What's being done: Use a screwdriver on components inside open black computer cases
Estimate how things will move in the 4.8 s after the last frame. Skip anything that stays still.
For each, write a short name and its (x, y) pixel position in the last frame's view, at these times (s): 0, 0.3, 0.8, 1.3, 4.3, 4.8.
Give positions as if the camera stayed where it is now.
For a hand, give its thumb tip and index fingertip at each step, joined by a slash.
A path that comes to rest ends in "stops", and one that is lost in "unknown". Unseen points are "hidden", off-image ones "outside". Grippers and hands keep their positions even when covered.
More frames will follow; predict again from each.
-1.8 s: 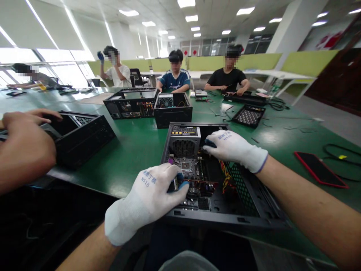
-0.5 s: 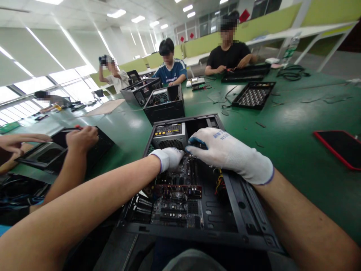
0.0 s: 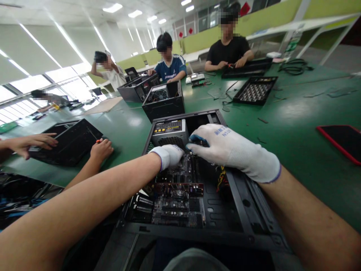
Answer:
black computer case with dark motherboard: (193, 181) (192, 181) (193, 181) (193, 182) (64, 151) (64, 151)
black computer case with green motherboard: (164, 101) (164, 101) (164, 101) (164, 101) (166, 105) (166, 118)
right hand: (189, 146)/(194, 142) (189, 147)/(194, 142) (189, 147)/(193, 142) (189, 148)/(193, 142) (165, 109)/(166, 102) (159, 122)/(167, 117)

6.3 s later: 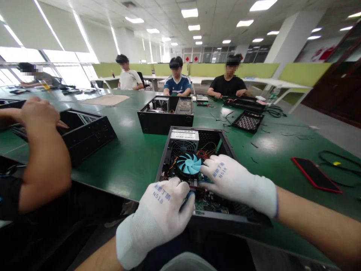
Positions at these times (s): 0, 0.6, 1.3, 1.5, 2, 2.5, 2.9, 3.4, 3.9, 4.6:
CPU cooler with turquoise fan: (189, 164) (188, 163) (205, 152) (207, 148) (207, 150) (211, 148) stops
left hand: (190, 194)/(187, 201) (191, 194)/(186, 200) (191, 194)/(186, 200) (190, 195)/(186, 201) (190, 194)/(186, 200) (196, 181)/(196, 180) (194, 172)/(196, 163) (190, 174)/(193, 166) (191, 171)/(192, 167) (191, 175)/(192, 166)
right hand: (200, 183)/(205, 175) (196, 176)/(197, 177) (210, 165)/(211, 165) (211, 158)/(212, 159) (207, 154)/(211, 149) (206, 153)/(211, 148) (207, 152)/(211, 147) (206, 155)/(211, 150) stops

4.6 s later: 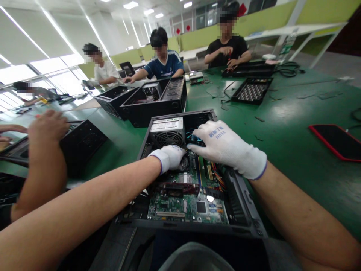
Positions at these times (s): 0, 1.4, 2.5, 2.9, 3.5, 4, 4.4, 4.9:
black computer case with green motherboard: (189, 177) (189, 172) (147, 167) (99, 164) (58, 149) stops
large black computer case with blue motherboard: (155, 102) (155, 102) (155, 102) (155, 102) (153, 104) (155, 108) (160, 125) (170, 158)
CPU cooler with turquoise fan: (195, 139) (195, 138) (155, 136) (155, 136) (155, 136) hidden hidden hidden
right hand: (190, 147)/(195, 136) (190, 145)/(197, 138) (165, 151)/(168, 131) (108, 145)/(122, 134) (154, 111)/(155, 104) (155, 113)/(156, 106) (160, 135)/(167, 128) (186, 199)/(193, 186)

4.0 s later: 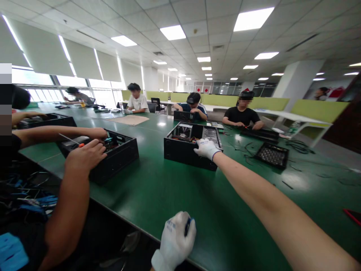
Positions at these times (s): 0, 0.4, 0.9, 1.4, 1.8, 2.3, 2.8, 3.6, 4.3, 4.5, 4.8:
large black computer case with blue motherboard: (192, 145) (203, 163) (238, 202) (267, 242) (275, 245) (270, 248) (269, 245) (269, 247) (275, 249) stops
silver heatsink with black fan: hidden (222, 201) (222, 201) (222, 201) (222, 201) (208, 193) (235, 183) (230, 178) (227, 174) stops
left hand: (191, 220)/(191, 221) (192, 220)/(191, 221) (215, 238)/(211, 245) (241, 269)/outside outside outside outside outside outside outside outside
right hand: (195, 149)/(197, 144) (210, 174)/(213, 168) (266, 256)/(268, 242) outside (259, 244)/(260, 233) (207, 206)/(207, 191) (232, 192)/(236, 182) unknown

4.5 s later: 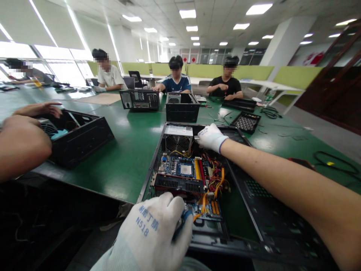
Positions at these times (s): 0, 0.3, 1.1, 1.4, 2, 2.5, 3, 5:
large black computer case with blue motherboard: (217, 192) (217, 192) (217, 192) (215, 190) (213, 192) (213, 194) (213, 195) (216, 174)
left hand: (184, 212)/(179, 220) (184, 214)/(180, 220) (191, 175)/(196, 162) (190, 167)/(191, 158) (186, 174)/(189, 166) (186, 173)/(187, 166) (186, 173)/(187, 166) (212, 171)/(202, 176)
right hand: (196, 141)/(202, 140) (198, 142)/(203, 139) (230, 144)/(226, 141) (231, 146)/(225, 141) (230, 152)/(224, 145) (230, 154)/(224, 146) (230, 154)/(223, 146) (264, 171)/(257, 158)

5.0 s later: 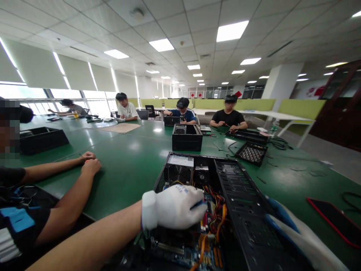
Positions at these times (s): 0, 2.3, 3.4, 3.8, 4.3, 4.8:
large black computer case with blue motherboard: (214, 211) (91, 159) stops
black computer case with yellow-labeled power supply: (187, 137) (186, 142) (198, 186) (206, 202) (207, 213) (206, 209)
left hand: (206, 207)/(198, 211) (127, 177)/(132, 180) (158, 206)/(155, 215) (191, 223)/(182, 231) (194, 248)/(186, 255) (195, 249)/(187, 255)
right hand: (268, 212)/(261, 196) (186, 142)/(188, 138) (201, 219)/(206, 213) (213, 257)/(214, 248) outside/(214, 265) (210, 245)/(208, 233)

